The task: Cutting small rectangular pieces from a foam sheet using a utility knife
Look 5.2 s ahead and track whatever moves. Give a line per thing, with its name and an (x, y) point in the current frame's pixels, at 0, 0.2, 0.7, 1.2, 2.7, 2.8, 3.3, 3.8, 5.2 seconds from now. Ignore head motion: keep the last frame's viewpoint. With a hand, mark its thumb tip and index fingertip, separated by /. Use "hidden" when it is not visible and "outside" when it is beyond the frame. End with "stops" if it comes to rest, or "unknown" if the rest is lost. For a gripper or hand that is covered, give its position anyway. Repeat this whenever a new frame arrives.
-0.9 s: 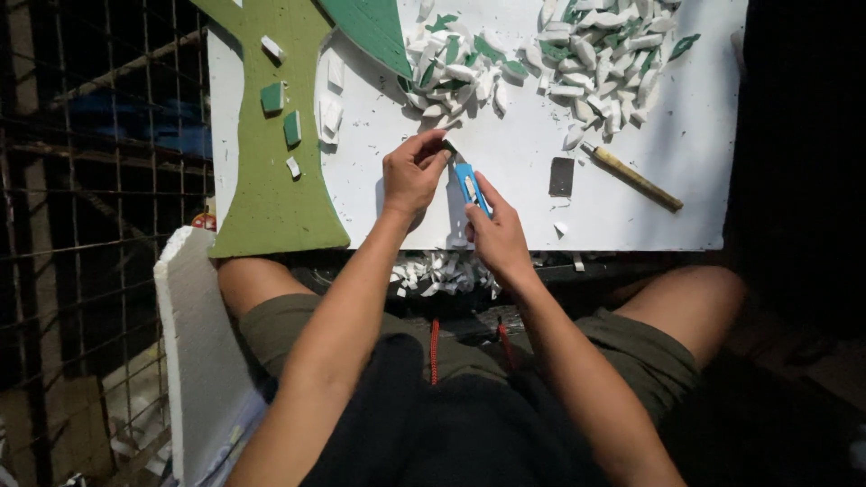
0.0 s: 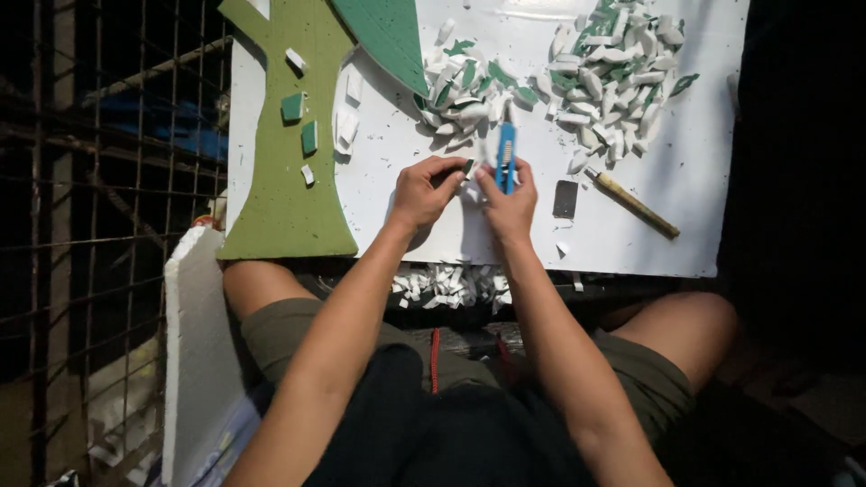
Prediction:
blue utility knife: (506, 153) (525, 172) (505, 215) (500, 208) (493, 203) (492, 202) (494, 207) (499, 225) (500, 187)
left hand: (463, 174)/(467, 160) (461, 173)/(461, 155) (462, 177)/(464, 166) (458, 174)/(465, 167) (466, 178)/(466, 178) (467, 178)/(466, 179) (469, 176)/(466, 181) (466, 178)/(468, 174) (456, 175)/(455, 166)
right hand: (478, 171)/(504, 157) (493, 191)/(519, 180) (506, 240)/(516, 207) (499, 232)/(507, 198) (508, 233)/(498, 199) (506, 232)/(495, 198) (505, 238)/(499, 200) (509, 259)/(503, 222) (497, 211)/(495, 197)

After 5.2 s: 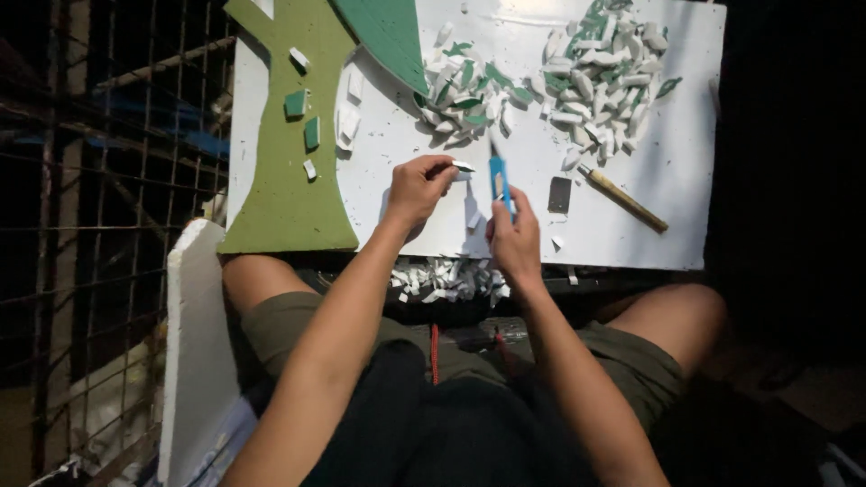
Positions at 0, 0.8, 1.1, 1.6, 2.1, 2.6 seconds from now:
blue utility knife: (499, 179) (478, 201) stops
right hand: (497, 201)/(495, 189) (483, 219)/(485, 191) stops

